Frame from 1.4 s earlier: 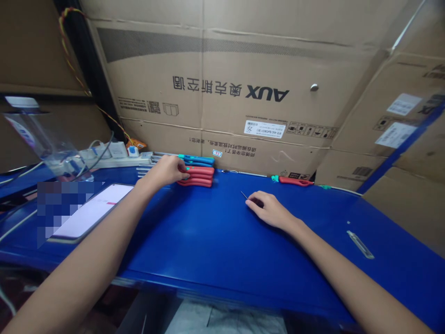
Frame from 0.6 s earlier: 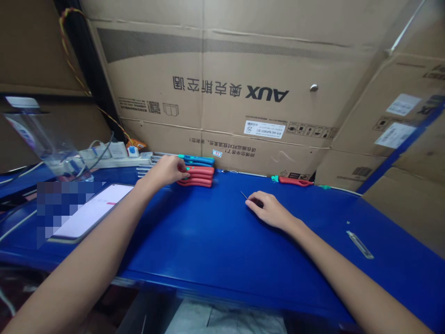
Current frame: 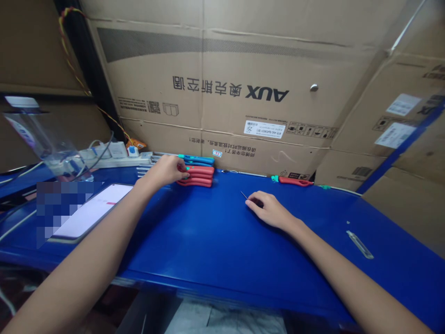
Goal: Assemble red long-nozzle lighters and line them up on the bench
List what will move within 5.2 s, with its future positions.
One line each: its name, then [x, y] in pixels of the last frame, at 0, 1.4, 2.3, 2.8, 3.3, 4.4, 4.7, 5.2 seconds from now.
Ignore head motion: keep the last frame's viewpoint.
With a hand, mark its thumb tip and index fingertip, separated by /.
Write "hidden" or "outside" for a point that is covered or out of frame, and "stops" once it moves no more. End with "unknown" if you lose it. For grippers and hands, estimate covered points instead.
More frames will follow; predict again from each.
left hand: [188, 174]/[184, 174] [190, 175]/[185, 174] [189, 174]/[184, 174] [189, 175]/[184, 174] [189, 177]/[184, 175] [185, 185]/[187, 178] stops
right hand: [246, 201]/[246, 205] [247, 201]/[247, 205] [246, 202]/[246, 205] [247, 202]/[247, 205] [211, 185]/[216, 169] [204, 186]/[207, 178] stops

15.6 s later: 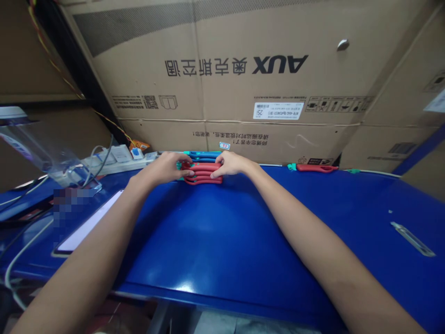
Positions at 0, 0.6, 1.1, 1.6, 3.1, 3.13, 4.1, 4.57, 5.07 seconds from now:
red long-nozzle lighter: [196, 166] [197, 167] [196, 166] [194, 165] [181, 186] [180, 186] [180, 185] [185, 185] [184, 185]
left hand: [194, 172]/[191, 166] [195, 175]/[191, 167] [195, 178]/[189, 174] [191, 175]/[188, 176] [190, 196]/[188, 194] [190, 196]/[188, 194] [192, 193]/[189, 192] [198, 192]/[194, 192] [196, 193]/[193, 192]
right hand: [212, 178]/[218, 170] [212, 178]/[220, 170] [212, 178]/[221, 172] [211, 175]/[218, 171] [214, 194]/[219, 183] [214, 194]/[219, 183] [215, 192]/[219, 185] [221, 192]/[224, 184] [219, 191]/[223, 183]

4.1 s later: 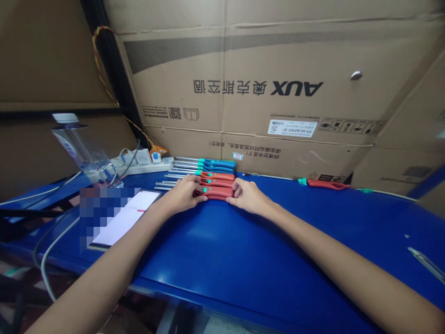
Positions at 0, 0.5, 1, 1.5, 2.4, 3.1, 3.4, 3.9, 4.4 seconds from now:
red long-nozzle lighter: [209, 191] [213, 191] [212, 191] [213, 191] [227, 190] stops
small screwdriver: hidden hidden hidden hidden [289, 213] [281, 206] [290, 197] [286, 200] [294, 214]
red lighter shell half: [327, 184] [327, 184] [327, 184] [327, 184] [330, 180] [279, 189] [250, 172] [251, 175] [284, 206]
red lighter shell half: hidden hidden hidden hidden [329, 178] [264, 185] [241, 168] [243, 172] [273, 191]
left hand: [206, 199]/[202, 198] [212, 199]/[208, 198] [210, 199]/[207, 198] [212, 199]/[207, 196] [271, 220]/[271, 217] [270, 194]/[262, 177] [229, 161]/[232, 168] [231, 165]/[235, 171] [263, 185]/[262, 187]
right hand: [228, 200]/[233, 193] [234, 200]/[238, 193] [232, 199]/[236, 192] [232, 200]/[236, 191] [342, 186]/[333, 184] [280, 206]/[282, 199] [293, 200]/[290, 206] [292, 203]/[288, 206] [303, 208]/[303, 218]

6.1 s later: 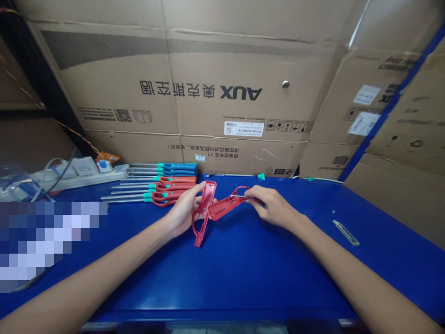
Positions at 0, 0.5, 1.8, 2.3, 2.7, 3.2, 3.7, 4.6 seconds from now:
small screwdriver: [246, 197] [242, 213] [247, 205] [254, 197] [267, 192] [251, 220] [250, 208] [243, 219]
red lighter shell half: [204, 211] [213, 226] [222, 202] [242, 194] [240, 218] [249, 236] [242, 226] [239, 226]
red lighter shell half: [228, 204] [228, 228] [248, 250] [248, 250] [248, 250] [251, 253] [244, 240] [243, 236]
left hand: [208, 185]/[213, 194] [234, 220]/[228, 205] [214, 190]/[207, 188] [232, 216]/[228, 211] [228, 214]/[229, 212] [234, 237]/[232, 230] [225, 237]/[227, 231] [224, 231]/[225, 229]
right hand: [248, 200]/[243, 200] [236, 217]/[223, 215] [236, 212]/[239, 208] [236, 200]/[236, 203] [248, 206]/[252, 203] [253, 237]/[251, 231] [250, 219]/[249, 217] [253, 231]/[250, 234]

